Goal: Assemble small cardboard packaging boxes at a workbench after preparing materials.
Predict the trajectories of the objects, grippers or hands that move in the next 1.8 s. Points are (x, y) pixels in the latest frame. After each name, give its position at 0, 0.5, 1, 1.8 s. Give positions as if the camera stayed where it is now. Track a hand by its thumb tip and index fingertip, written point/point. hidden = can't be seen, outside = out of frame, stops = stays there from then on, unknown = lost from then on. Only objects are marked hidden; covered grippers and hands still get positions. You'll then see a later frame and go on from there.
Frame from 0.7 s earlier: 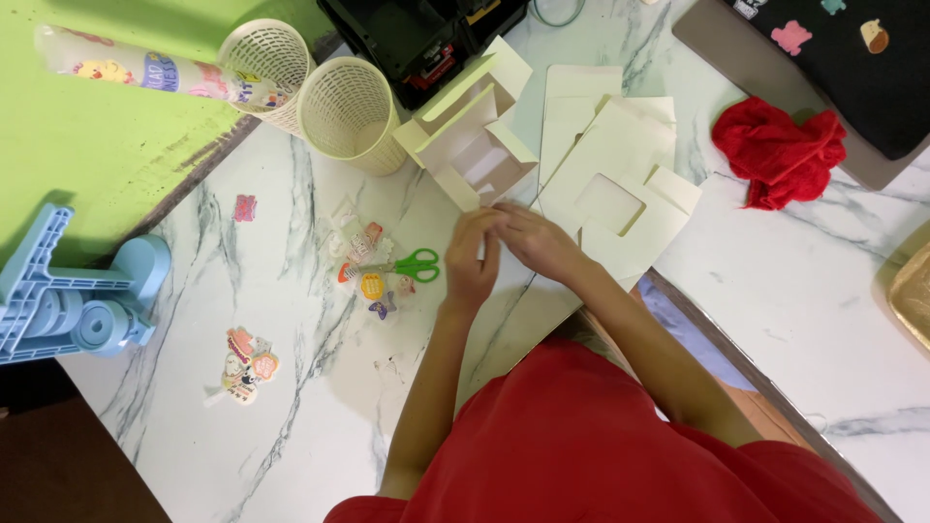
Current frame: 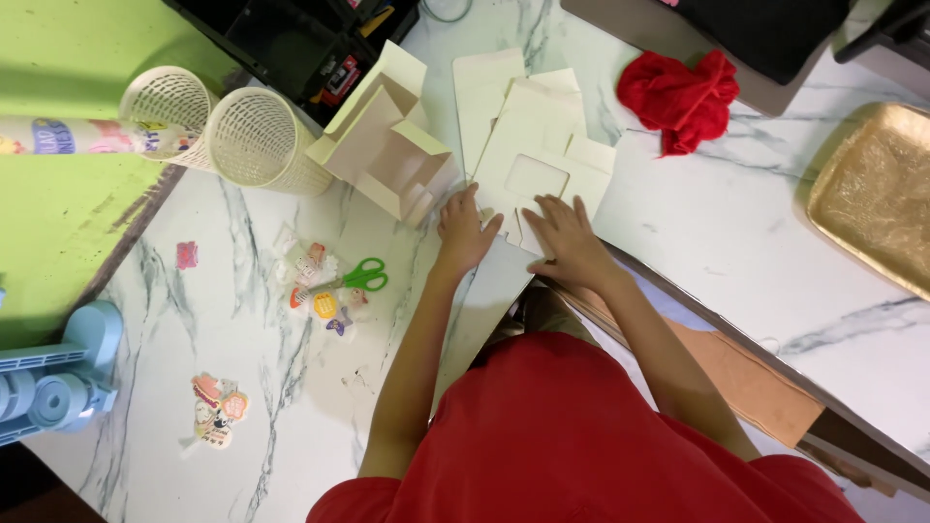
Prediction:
cream cardboard box with window: (541, 167) (530, 160) (572, 213) (564, 208)
left hand: (501, 220)/(474, 185) (539, 247)/(466, 148) (581, 278)/(531, 150) (558, 273)/(558, 163)
right hand: (528, 269)/(525, 212) (550, 229)/(557, 160) (605, 198)/(603, 136) (609, 192)/(577, 176)

